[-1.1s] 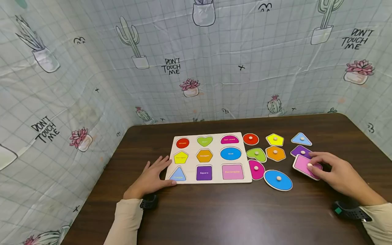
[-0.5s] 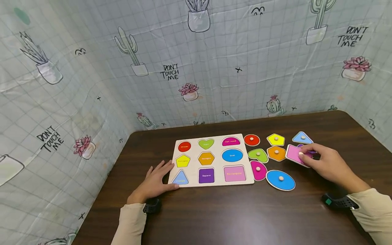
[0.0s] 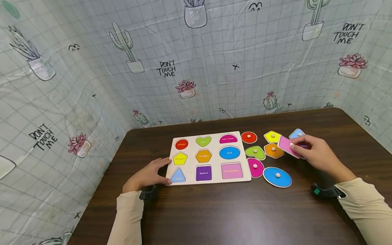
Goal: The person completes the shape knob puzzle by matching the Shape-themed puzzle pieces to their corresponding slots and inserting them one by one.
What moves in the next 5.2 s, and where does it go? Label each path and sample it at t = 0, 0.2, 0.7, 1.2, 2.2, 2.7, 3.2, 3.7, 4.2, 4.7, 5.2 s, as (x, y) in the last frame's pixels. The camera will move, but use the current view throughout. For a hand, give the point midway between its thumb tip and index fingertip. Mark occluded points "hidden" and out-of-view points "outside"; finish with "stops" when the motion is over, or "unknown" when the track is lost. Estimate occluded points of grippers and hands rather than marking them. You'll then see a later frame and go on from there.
pink rectangle puzzle piece: (290, 147) (285, 147) (276, 139) (269, 138) (260, 145) (247, 149) (243, 152) (238, 156) (235, 160) stops
left hand: (174, 170) (174, 170) (176, 168) (176, 165) (175, 163) stops
right hand: (290, 144) (286, 144) (277, 138) (270, 136) (260, 142) (248, 147) (244, 149) (239, 154) (237, 158) stops

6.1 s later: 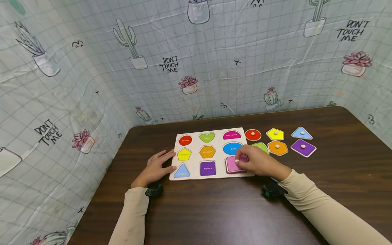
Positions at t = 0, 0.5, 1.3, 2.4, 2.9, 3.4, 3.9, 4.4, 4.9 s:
right hand: (238, 161) (236, 164) (236, 164) (235, 162) (241, 154) (256, 145) (276, 140) (294, 134) (304, 136)

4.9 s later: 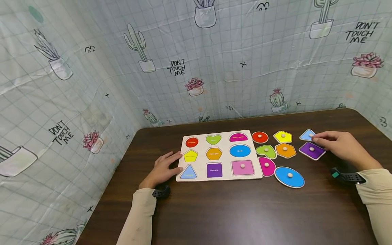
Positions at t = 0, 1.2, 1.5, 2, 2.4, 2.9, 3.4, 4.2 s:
right hand: (312, 138) (309, 148) (309, 149) (309, 150) (310, 149) stops

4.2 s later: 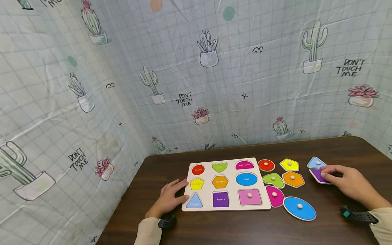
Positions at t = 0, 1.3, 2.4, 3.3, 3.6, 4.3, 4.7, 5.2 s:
purple square puzzle piece: (322, 176) (314, 171) (309, 168) (309, 167) (305, 166) (295, 158) (288, 155) (278, 153)
right hand: (320, 172) (313, 168) (306, 165) (306, 163) (302, 162) (294, 154) (289, 152) (279, 149)

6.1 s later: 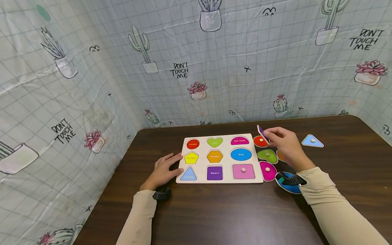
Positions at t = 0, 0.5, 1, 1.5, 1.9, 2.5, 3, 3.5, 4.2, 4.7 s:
purple square puzzle piece: (263, 135) (257, 138) (251, 141) (246, 143) (242, 146) (238, 151) (233, 153) (227, 157) (218, 168) (216, 171)
right hand: (265, 132) (258, 135) (252, 137) (247, 140) (244, 144) (240, 149) (233, 152) (227, 157) (218, 166) (215, 170)

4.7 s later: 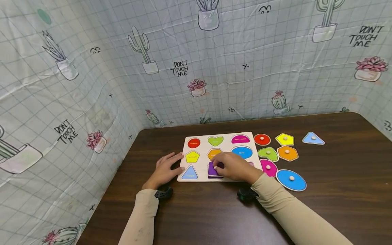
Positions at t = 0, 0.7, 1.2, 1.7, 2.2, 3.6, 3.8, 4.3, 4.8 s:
right hand: (215, 168) (214, 168) (213, 169) (213, 169) (213, 169) (214, 171) (213, 169) (226, 164) (239, 156)

